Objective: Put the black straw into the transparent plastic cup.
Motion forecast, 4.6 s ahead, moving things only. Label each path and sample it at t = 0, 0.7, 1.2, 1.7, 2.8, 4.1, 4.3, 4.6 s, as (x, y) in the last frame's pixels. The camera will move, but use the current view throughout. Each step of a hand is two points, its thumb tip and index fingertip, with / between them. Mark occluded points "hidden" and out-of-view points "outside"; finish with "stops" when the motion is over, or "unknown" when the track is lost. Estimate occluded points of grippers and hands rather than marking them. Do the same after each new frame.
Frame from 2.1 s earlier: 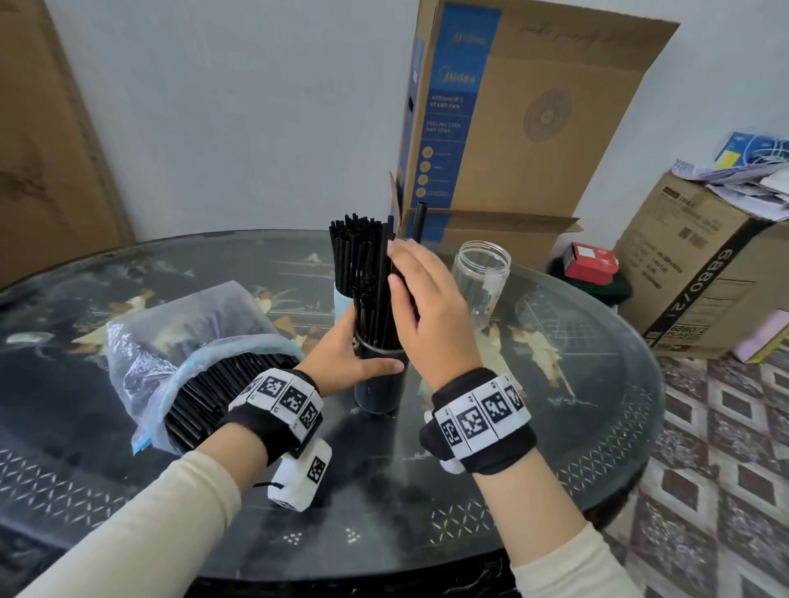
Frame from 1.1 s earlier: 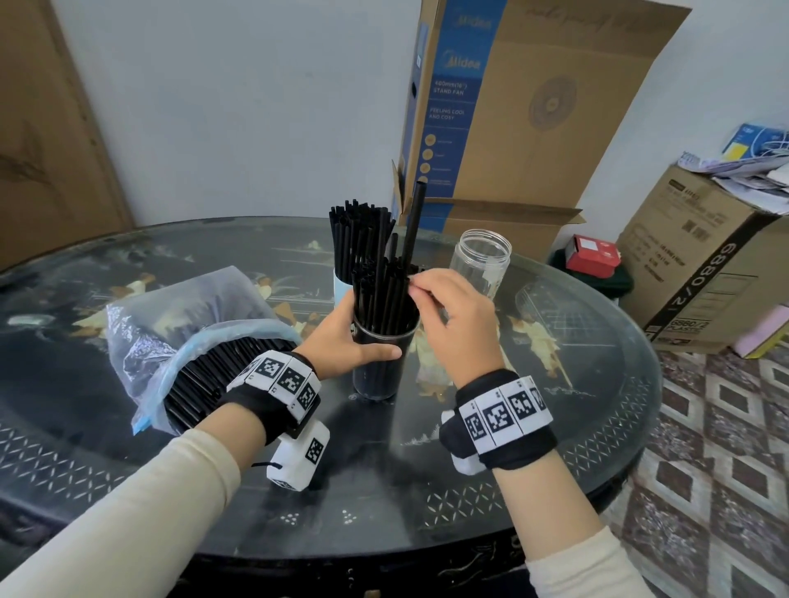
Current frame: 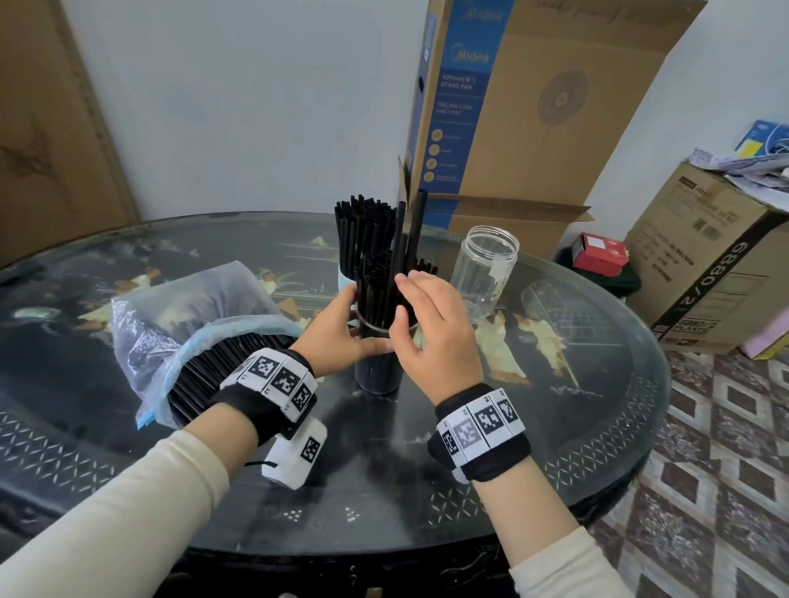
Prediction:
single black straw: (413, 243) (412, 262) (403, 264) (411, 260) (435, 263) (389, 277) hidden hidden
right hand: (406, 302)/(403, 272) (427, 259)/(412, 229) (411, 254)/(405, 237) (422, 255)/(416, 240) (423, 264)/(426, 270) (403, 276)/(393, 271) (395, 269)/(395, 232) (398, 260)/(406, 203)

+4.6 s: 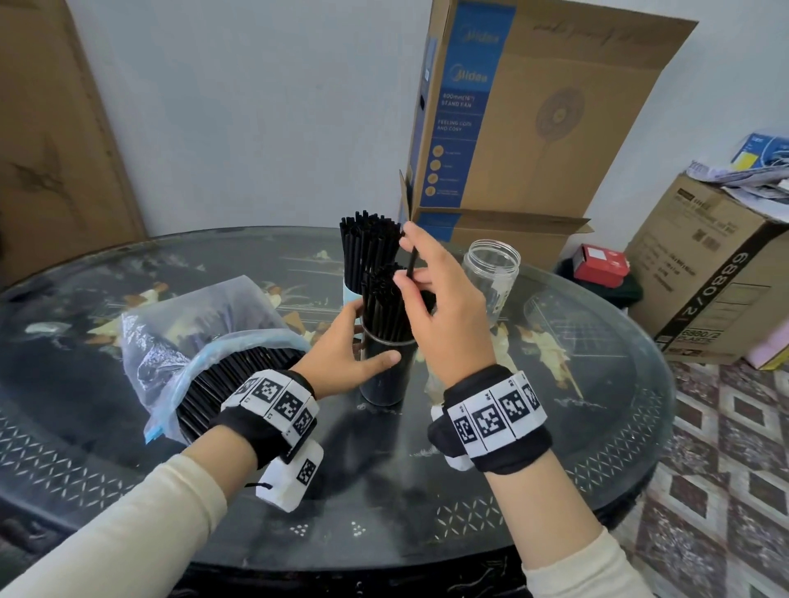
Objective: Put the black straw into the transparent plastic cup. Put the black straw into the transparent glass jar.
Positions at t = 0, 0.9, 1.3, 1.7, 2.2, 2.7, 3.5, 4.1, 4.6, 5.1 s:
transparent plastic cup: (386, 370) (384, 370) (383, 370) (385, 368) (398, 362) (413, 301) (418, 280) stops
transparent glass jar: (491, 280) (491, 280) (491, 280) (491, 280) (491, 280) (491, 280) (485, 282) (418, 333) (395, 329) (376, 343)
light blue cup of black straws: (353, 297) (353, 297) (353, 297) (353, 297) (353, 297) (371, 301) (370, 304) (356, 300) stops
bunch of black straws: (388, 312) (388, 312) (388, 312) (388, 312) (412, 306) (424, 254) (426, 246) stops
left hand: (399, 352)/(373, 300) (385, 346)/(372, 308) (384, 347)/(372, 309) (385, 348)/(373, 310) (357, 324)/(361, 292) (383, 292)/(352, 269) (381, 293)/(352, 271) (347, 311)/(343, 282) (203, 377)/(240, 362) (188, 341)/(223, 326)
right hand: (403, 275)/(411, 220) (408, 313)/(400, 300) (387, 319)/(403, 275) (390, 322)/(407, 268) (387, 340)/(420, 296) (400, 274)/(439, 257) (477, 264)/(512, 263) (399, 322)/(440, 297) (312, 344)/(334, 311) (214, 382)/(237, 346)

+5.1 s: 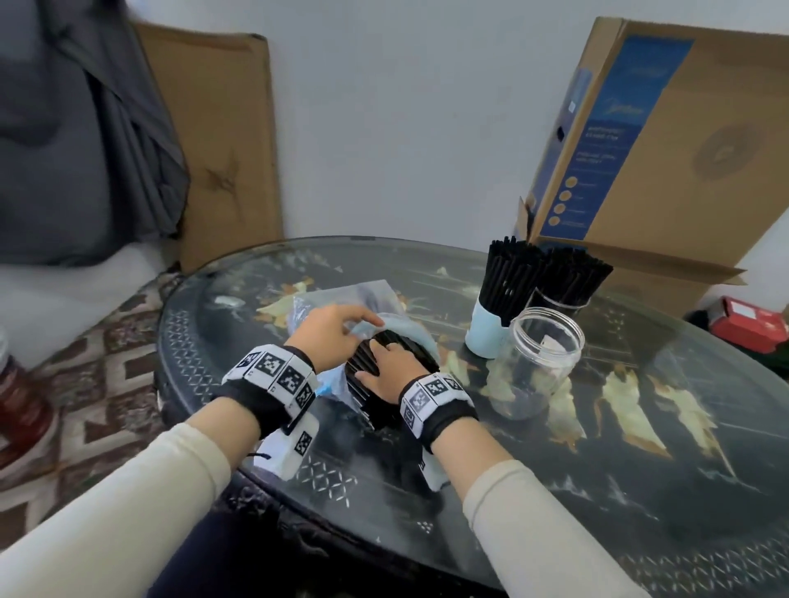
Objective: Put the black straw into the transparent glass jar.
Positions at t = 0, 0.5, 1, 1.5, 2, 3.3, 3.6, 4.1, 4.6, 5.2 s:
bunch of black straws: hidden (376, 352) (403, 373) (519, 364) (483, 382) (569, 309) (534, 346) (545, 342) stops
left hand: (354, 333)/(381, 326) (353, 331)/(379, 321) (373, 390)/(391, 343) (523, 392)/(520, 382) (499, 400)/(502, 386) (567, 374)/(528, 315) (563, 372)/(537, 320) (428, 337)/(442, 324) (351, 340)/(383, 335) (346, 335)/(377, 327)
right hand: (358, 372)/(376, 344) (370, 374)/(356, 365) (417, 398)/(390, 380) (502, 348)/(487, 307) (473, 358)/(466, 325) (551, 296)/(565, 300) (525, 329)/(541, 329) (481, 323)/(481, 316) (359, 377)/(375, 350) (366, 381)/(353, 372)

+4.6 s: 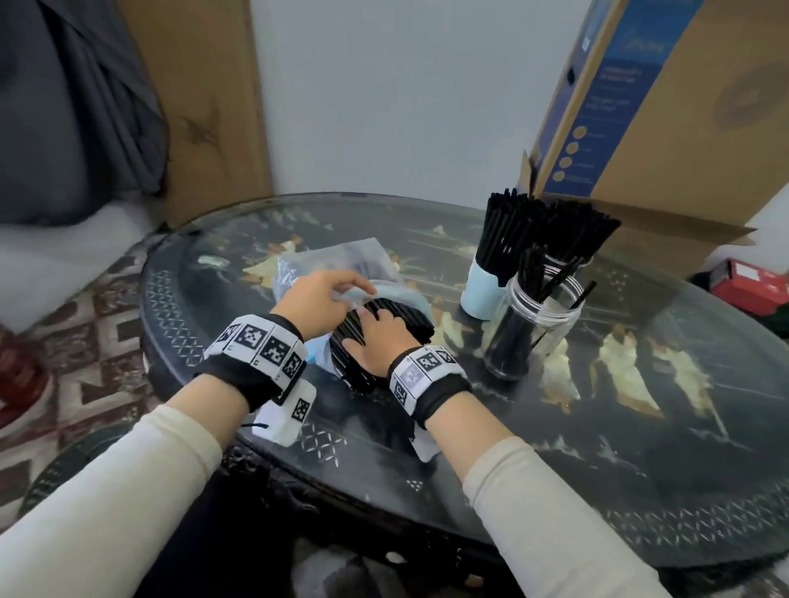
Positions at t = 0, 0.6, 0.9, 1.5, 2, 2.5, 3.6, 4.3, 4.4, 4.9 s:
bunch of black straws: hidden (351, 331) (381, 335) (487, 350) (478, 352) (514, 365) (566, 278) (553, 292) stops
left hand: (339, 300)/(372, 294) (333, 295)/(366, 287) (339, 312)/(369, 294) (485, 366)/(479, 346) (484, 369)/(476, 329) (516, 398)/(527, 394) (565, 328)/(523, 272) (565, 335)/(508, 259) (529, 334)/(490, 260) (357, 309)/(379, 305)
right hand: (349, 338)/(365, 311) (356, 343)/(342, 334) (380, 353)/(368, 339) (482, 362)/(460, 320) (463, 325)/(453, 302) (473, 373)/(489, 282) (554, 257)/(566, 250) (546, 259)/(541, 229) (549, 245)/(546, 217) (371, 336)/(365, 333)

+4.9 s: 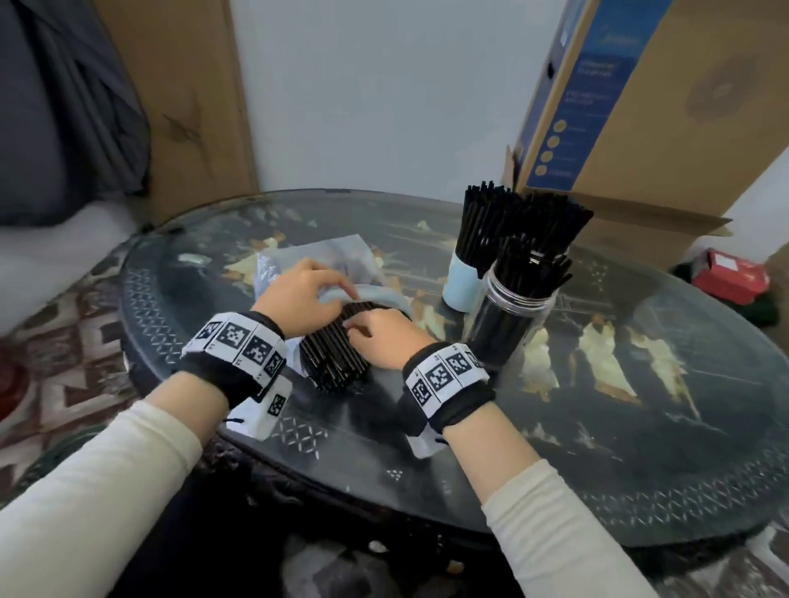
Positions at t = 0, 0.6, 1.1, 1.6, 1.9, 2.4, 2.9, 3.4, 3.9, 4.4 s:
bunch of black straws: hidden (332, 328) (343, 323) (426, 357) (481, 324) (458, 337) (450, 341) (500, 346) (642, 209) (540, 254)
left hand: (335, 302)/(357, 298) (316, 289)/(354, 283) (318, 291)/(353, 285) (411, 367)/(432, 325) (479, 347)/(475, 333) (472, 338)/(470, 308) (475, 363)/(470, 363) (507, 397)/(497, 395) (541, 323)/(497, 243) (534, 319)/(512, 263)
right hand: (350, 329)/(345, 326) (326, 344)/(316, 315) (350, 337)/(331, 323) (431, 381)/(393, 364) (474, 322)/(455, 288) (434, 298)/(431, 257) (439, 300)/(432, 286) (464, 340)/(465, 329) (609, 186)/(609, 198) (515, 251)/(543, 222)

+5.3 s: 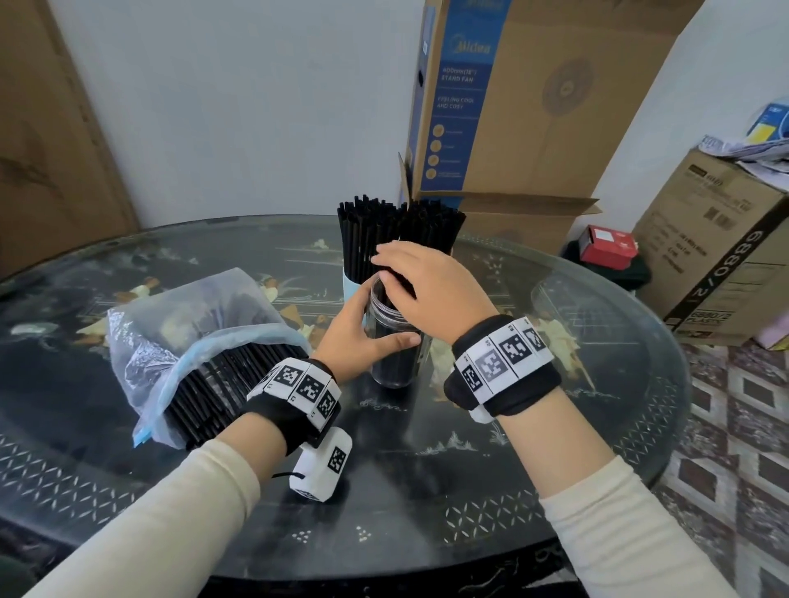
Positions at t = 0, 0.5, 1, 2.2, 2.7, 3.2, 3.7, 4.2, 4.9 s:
bunch of black straws: hidden hidden hidden (268, 368) (347, 397) (345, 384) (336, 381) (392, 367) (453, 219)
left hand: (419, 334)/(389, 275) (358, 336)/(353, 293) (175, 383)/(231, 356) (190, 375)/(217, 334) (348, 402)/(339, 394) (387, 390)/(376, 370) (377, 385)/(372, 361) (426, 416)/(427, 364) (420, 331)/(390, 273)
right hand: (384, 263)/(370, 247) (360, 261)/(362, 228) (216, 390)/(221, 366) (270, 390)/(251, 378) (340, 420)/(306, 403) (328, 341)/(308, 320) (304, 371)/(315, 281) (355, 364)/(369, 354) (428, 200)/(434, 200)

